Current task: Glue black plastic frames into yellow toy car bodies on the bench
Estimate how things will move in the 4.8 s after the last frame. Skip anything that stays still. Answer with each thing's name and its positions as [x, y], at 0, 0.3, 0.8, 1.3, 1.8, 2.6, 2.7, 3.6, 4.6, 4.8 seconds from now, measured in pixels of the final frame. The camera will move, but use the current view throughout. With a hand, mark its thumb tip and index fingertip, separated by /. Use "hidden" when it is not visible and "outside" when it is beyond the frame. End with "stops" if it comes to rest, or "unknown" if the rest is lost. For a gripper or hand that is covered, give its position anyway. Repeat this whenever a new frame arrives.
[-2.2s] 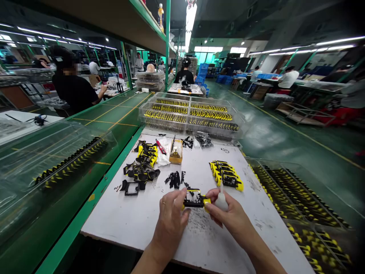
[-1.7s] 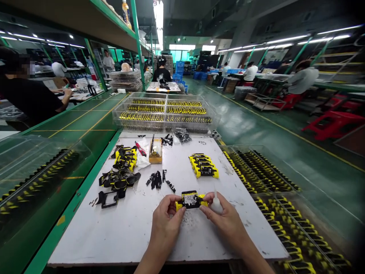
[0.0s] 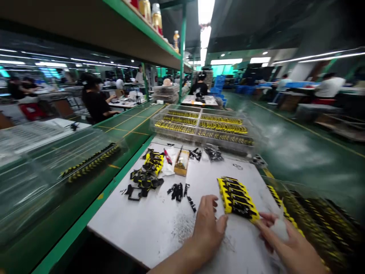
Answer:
white glue bottle: [279, 228] [216, 212] [184, 187] [182, 181] [180, 181] [186, 190] [190, 193] [201, 201] [207, 204] [208, 204]
yellow and black toy car body: [135, 193] [135, 193] [135, 193] [135, 193] [135, 193] [135, 193] [135, 193] [135, 193] [127, 198] [148, 206]
left hand: [222, 218]/[218, 201] [179, 207]/[183, 207] [162, 166]/[165, 168] [171, 169]/[173, 172] [171, 169]/[171, 172] [170, 169]/[172, 174] [169, 168]/[170, 172] [125, 175]/[126, 178] [124, 191]/[125, 195] [146, 198]/[147, 195]
right hand: [253, 219]/[258, 215] [203, 209]/[204, 205] [179, 185]/[179, 188] [177, 179]/[176, 178] [176, 180]/[176, 179] [182, 188]/[183, 185] [185, 190]/[186, 187] [192, 200]/[195, 202] [195, 203]/[195, 202] [193, 203]/[195, 201]

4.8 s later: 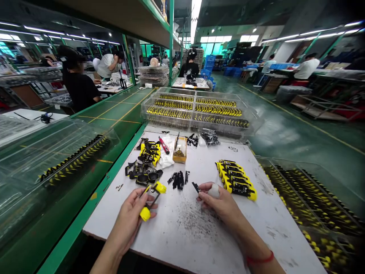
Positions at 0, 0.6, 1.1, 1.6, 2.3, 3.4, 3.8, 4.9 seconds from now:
white glue bottle: [214, 191] [211, 198] [206, 205] [201, 210] [211, 224] [209, 224] [209, 222] [201, 208]
yellow and black toy car body: [152, 200] [176, 199] [180, 197] [179, 199] [188, 203] [191, 204] [191, 203] [186, 203]
small black plastic frame piece: [196, 187] [191, 194] [189, 198] [185, 201] [189, 211] [190, 212] [191, 211] [186, 209]
left hand: [149, 193]/[148, 189] [182, 201]/[182, 195] [183, 200]/[185, 198] [183, 201]/[185, 201] [183, 202]/[183, 190] [185, 204]/[188, 199] [185, 205]/[188, 199] [184, 195]/[187, 201]
right hand: [199, 192]/[199, 189] [197, 196]/[197, 192] [196, 200]/[193, 201] [203, 205]/[195, 206] [202, 213]/[199, 215] [205, 212]/[198, 214] [207, 211]/[198, 213] [197, 206]/[195, 206]

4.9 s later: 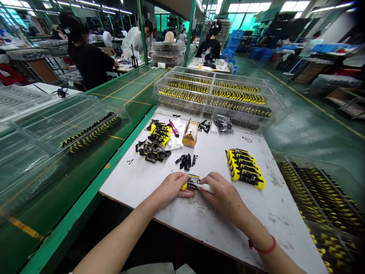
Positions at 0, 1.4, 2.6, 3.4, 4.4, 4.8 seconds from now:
white glue bottle: [206, 188] [211, 186] [222, 187] [221, 186] stops
yellow and black toy car body: [192, 183] [193, 181] [199, 182] stops
small black plastic frame piece: [192, 187] [193, 186] [199, 188] stops
left hand: [192, 175]/[194, 181] [195, 184]/[192, 181] [196, 183]/[191, 171] [199, 180]/[190, 170] [188, 178]/[187, 171] [190, 190]/[198, 177]
right hand: [202, 186]/[201, 186] [204, 185]/[203, 183] [208, 188]/[206, 182] [208, 185]/[206, 181] [207, 184]/[207, 181] [205, 184]/[205, 184]

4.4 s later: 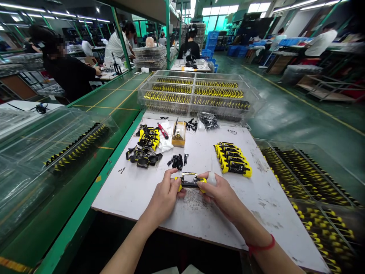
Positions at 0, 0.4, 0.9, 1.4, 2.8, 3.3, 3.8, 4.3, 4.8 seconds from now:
white glue bottle: [212, 180] [209, 180] [212, 180] [213, 181] [198, 169] [220, 168] [216, 174] stops
yellow and black toy car body: [190, 180] [192, 181] [192, 183] [197, 185] [194, 190] [191, 181] stops
left hand: [179, 178]/[179, 171] [182, 189]/[188, 176] [185, 190]/[191, 181] [184, 193]/[198, 181] [187, 202]/[190, 181] [196, 194]/[186, 174] stops
right hand: [198, 181]/[198, 178] [196, 181]/[197, 181] [201, 179]/[197, 180] [202, 181]/[197, 180] [191, 171]/[195, 174] [211, 164]/[215, 161] [207, 168]/[208, 171] stops

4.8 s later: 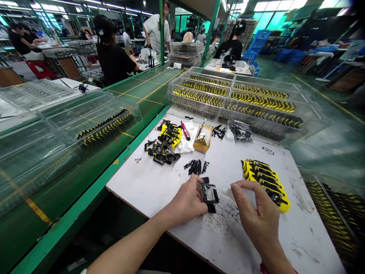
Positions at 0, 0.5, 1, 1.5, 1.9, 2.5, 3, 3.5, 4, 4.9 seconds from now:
white glue bottle: [246, 197] [244, 195] [250, 197] [255, 198] [248, 200] [247, 199] [248, 199] [254, 195] [241, 148] [241, 171]
yellow and black toy car body: [209, 195] [209, 195] [209, 195] [209, 193] [209, 194] [209, 194] [208, 194] [209, 193] [204, 187] [202, 186]
thin metal tool: [201, 130] [201, 130] [201, 130] [201, 130] [201, 130] [201, 130] [201, 130] [201, 130] [201, 130] [213, 172]
left hand: [210, 209]/[204, 186] [208, 208]/[205, 186] [211, 210]/[205, 186] [211, 210]/[205, 186] [211, 210]/[205, 186] [212, 210]/[205, 186] [212, 210]/[205, 186] [210, 210]/[204, 186] [202, 200]/[198, 180] [202, 199]/[197, 179]
right hand: [234, 186]/[234, 188] [232, 186]/[232, 187] [237, 185]/[237, 187] [239, 188]/[240, 192] [235, 189]/[236, 194] [233, 188]/[235, 194] [234, 188]/[236, 193] [250, 182]/[249, 187] [224, 148]/[229, 152] [224, 164]/[226, 165]

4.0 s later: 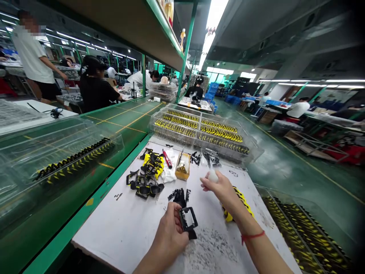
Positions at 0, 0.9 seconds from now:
white glue bottle: [213, 176] [216, 197]
thin metal tool: [180, 158] [194, 200]
right hand: [200, 177]/[205, 179] [202, 192]/[204, 192]

